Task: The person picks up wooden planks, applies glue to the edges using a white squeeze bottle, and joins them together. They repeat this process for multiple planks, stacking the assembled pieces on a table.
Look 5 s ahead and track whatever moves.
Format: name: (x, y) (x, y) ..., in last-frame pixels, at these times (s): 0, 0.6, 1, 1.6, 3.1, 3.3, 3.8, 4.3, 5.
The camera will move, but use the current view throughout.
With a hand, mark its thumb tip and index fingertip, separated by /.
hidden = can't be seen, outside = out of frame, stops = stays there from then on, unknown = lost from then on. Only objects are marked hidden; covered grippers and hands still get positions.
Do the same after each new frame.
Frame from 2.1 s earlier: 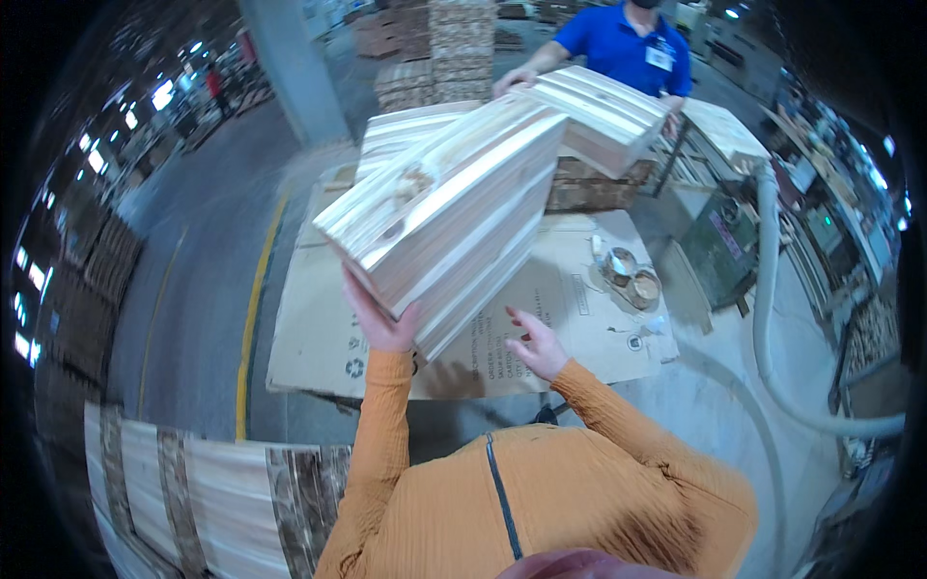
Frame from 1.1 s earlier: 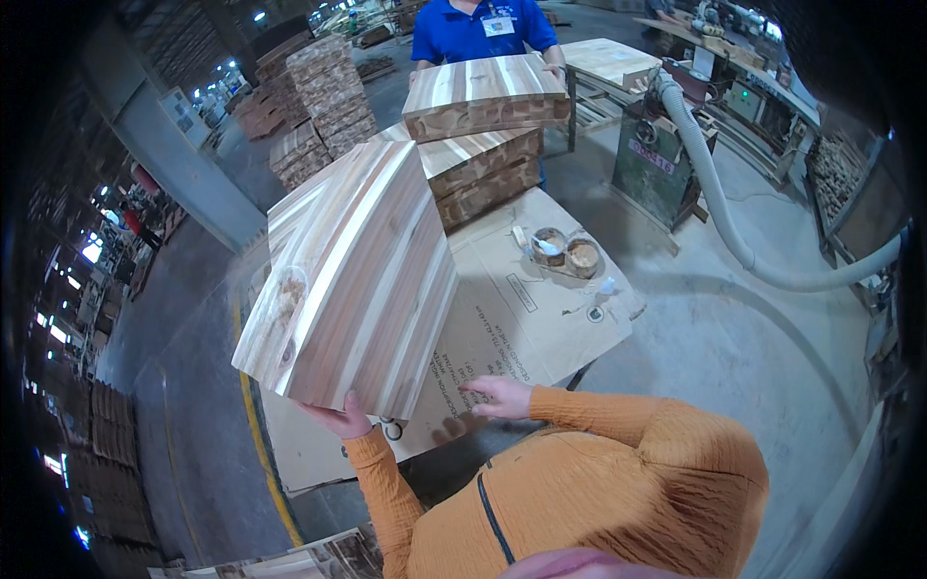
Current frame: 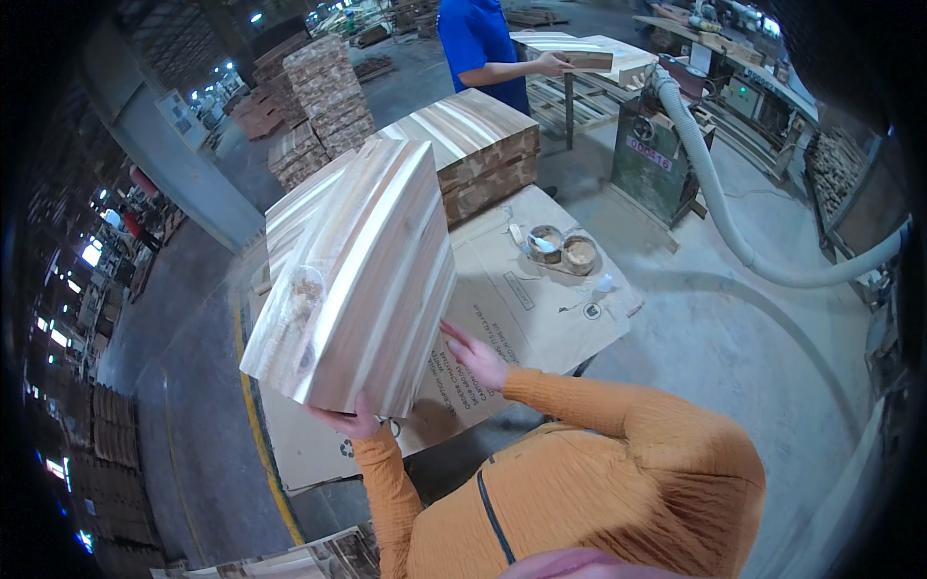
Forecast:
striped wooden panel: (358, 282) (500, 279) (547, 269) (506, 187) (460, 125) (455, 128) (432, 122) stops
left hand: (360, 393)/(298, 390) (538, 369)/(483, 359) (636, 345)/(660, 316) (614, 252)/(624, 237) (462, 152)/(443, 127) (453, 146)/(435, 122) (478, 214)/(470, 185) (399, 410)/(384, 397) (278, 288)/(291, 299)
right hand: (449, 345)/(443, 321) (501, 313)/(483, 312) (571, 324)/(549, 327) (562, 250)/(544, 254) (638, 139)/(630, 142) (636, 191)/(631, 195) (612, 307)/(615, 299) (615, 285)/(615, 281) (571, 310)/(573, 293)

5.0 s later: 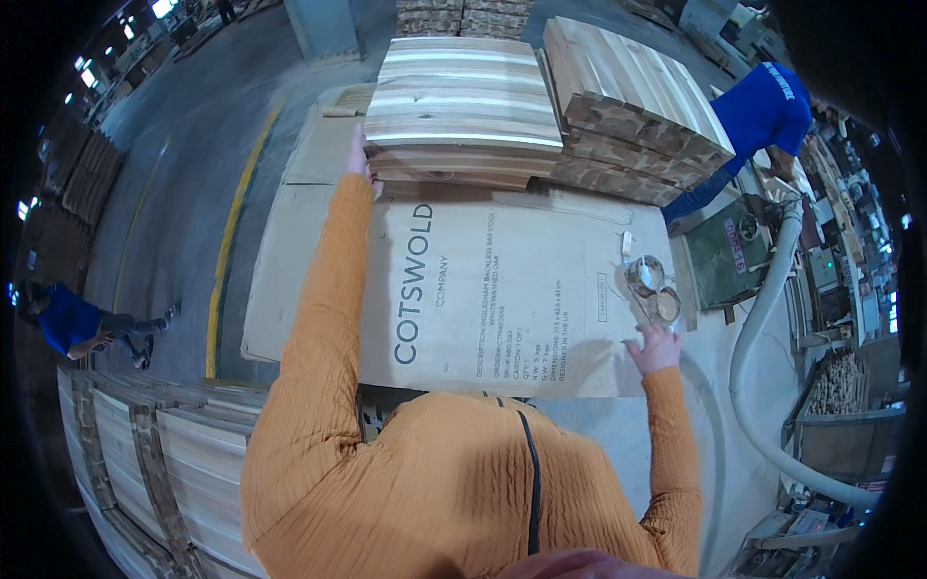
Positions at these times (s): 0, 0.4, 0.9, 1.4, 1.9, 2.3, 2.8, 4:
striped wooden panel: (461, 96) (462, 97) (444, 160) (455, 248) (542, 365) (556, 270) (548, 234) (680, 337)
left hand: (363, 127)/(362, 144) (377, 128)/(373, 143) (349, 210)/(349, 209) (339, 340)/(345, 323) (422, 477)/(411, 437) (465, 390)/(384, 345) (459, 330)/(364, 270) (507, 389)/(372, 302)
right hand: (631, 343)/(640, 329) (575, 358)/(581, 350) (577, 231)/(567, 232) (570, 261)/(547, 243) (664, 324)/(632, 323) (688, 225)/(653, 217) (690, 181)/(681, 157) (699, 287)/(694, 289)

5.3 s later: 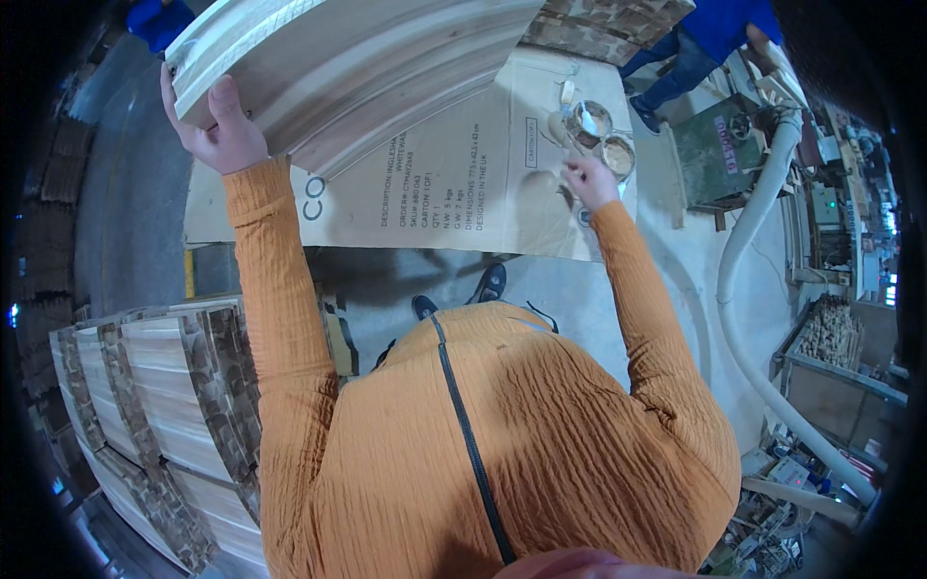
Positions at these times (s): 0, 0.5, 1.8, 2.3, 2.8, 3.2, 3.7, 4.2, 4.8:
striped wooden panel: (362, 72) (372, 65) (310, 61) (286, 60) (297, 50) (290, 48) (280, 56) (281, 64) (315, 23)
left hand: (224, 78)/(169, 71) (242, 52)/(172, 56) (195, 223)/(191, 227) (191, 223)/(185, 231) (191, 221)/(190, 226) (197, 219)/(198, 218) (192, 216)/(192, 214) (192, 217)/(192, 223) (188, 219)/(185, 223)
right hand: (565, 170)/(565, 166) (561, 190)/(564, 188) outside outside outside (212, 3)/outside outside outside (205, 9)/(228, 2)

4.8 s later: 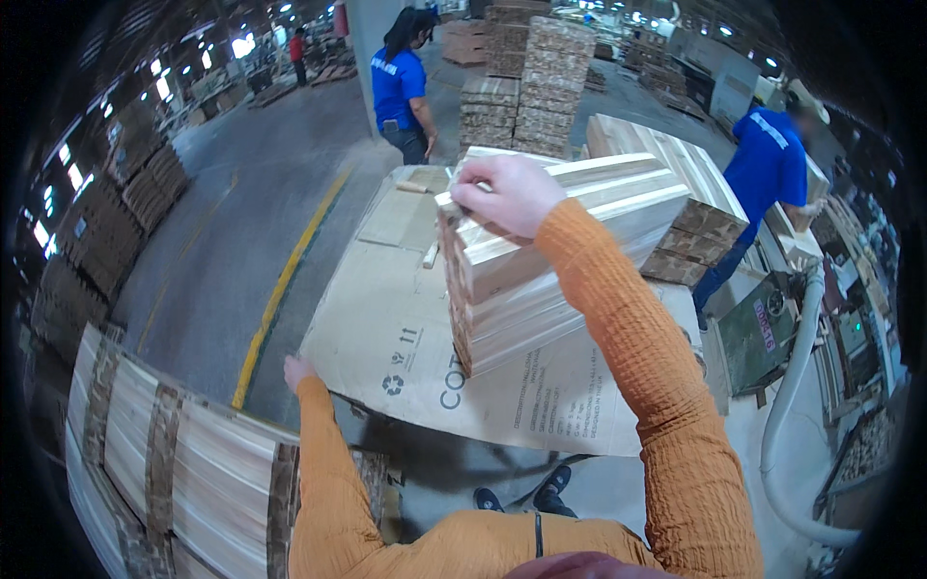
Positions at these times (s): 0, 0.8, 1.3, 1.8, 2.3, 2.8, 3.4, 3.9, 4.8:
striped wooden panel: (550, 261) (551, 267) (544, 274) (546, 275) (548, 275) (546, 282) (548, 280) (553, 284) (570, 271)
small brown cardboard scrap: hidden hidden (425, 216) (443, 200) (441, 200) (443, 205) (450, 197) (456, 219) (442, 218)
left hand: (298, 353)/(292, 355) (302, 380)/(300, 375) (425, 228)/(418, 229) (437, 226)/(431, 213) (436, 223)/(426, 213) (433, 211)/(430, 205) (434, 213)/(424, 211) (445, 240)/(439, 235) (510, 259)/(448, 227)
right hand: (459, 192)/(467, 193) (459, 190)/(466, 189) (460, 186)/(467, 188) (459, 188)/(457, 180) (455, 199)/(446, 192) (454, 201)/(446, 196) (454, 201)/(450, 195) (453, 200)/(453, 197) (462, 197)/(447, 203)

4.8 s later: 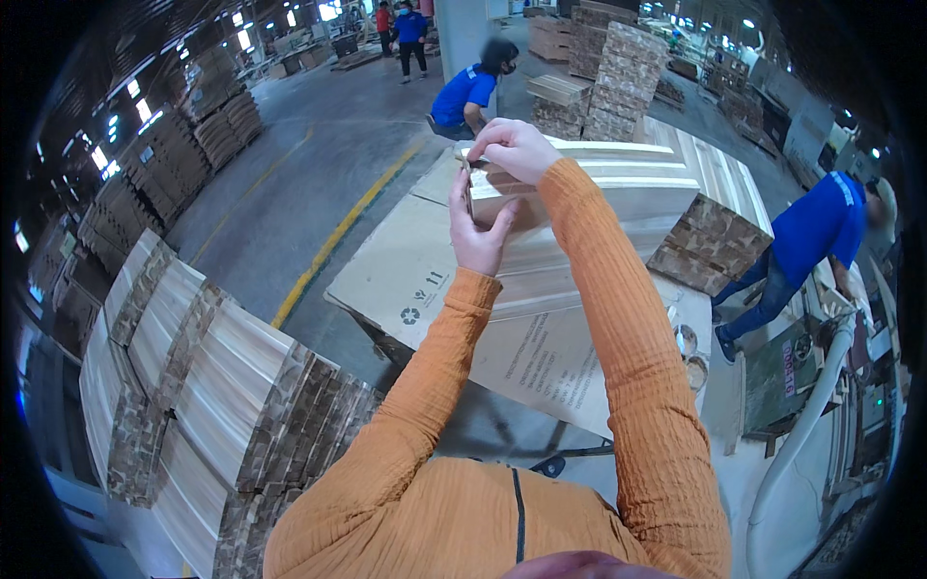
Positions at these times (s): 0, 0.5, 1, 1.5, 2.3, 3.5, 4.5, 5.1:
left hand: (514, 204)/(470, 173) (513, 218)/(463, 177) (515, 214)/(468, 173) (496, 207)/(459, 171) (493, 213)/(455, 177) (507, 225)/(466, 183) (503, 230)/(462, 187) (511, 226)/(467, 182)
right hand: (483, 151)/(472, 154) (470, 171)/(472, 168) (494, 115)/(493, 123) (733, 323)/(728, 324) (700, 374)/(700, 373) (474, 167)/(476, 164) (472, 168)/(477, 166) (467, 206)/(482, 164)

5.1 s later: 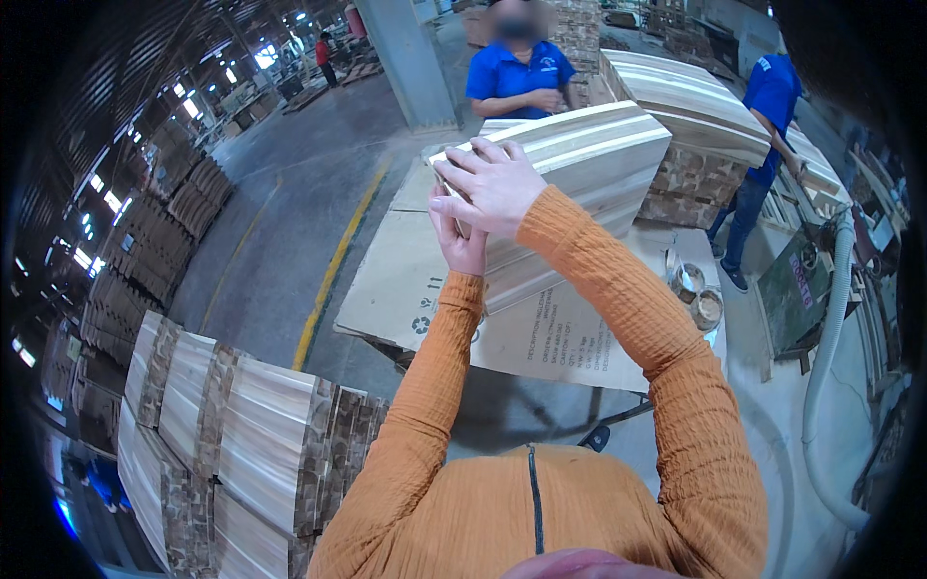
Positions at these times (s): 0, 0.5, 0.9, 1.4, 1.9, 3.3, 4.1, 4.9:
white squeeze glue bottle: (711, 337) (711, 337) (711, 337) (711, 337) (711, 337) (480, 104) (470, 122) (469, 128)
left hand: (491, 212)/(438, 183) (480, 208)/(438, 183) (483, 208)/(435, 182) (474, 209)/(426, 185) stops
right hand: (443, 205)/(446, 161) (436, 215)/(446, 158) (438, 213)/(446, 156) (628, 178)/(641, 168) (726, 348)/(722, 353) (479, 93)/(483, 104) (462, 113)/(469, 124) (461, 115)/(470, 129)

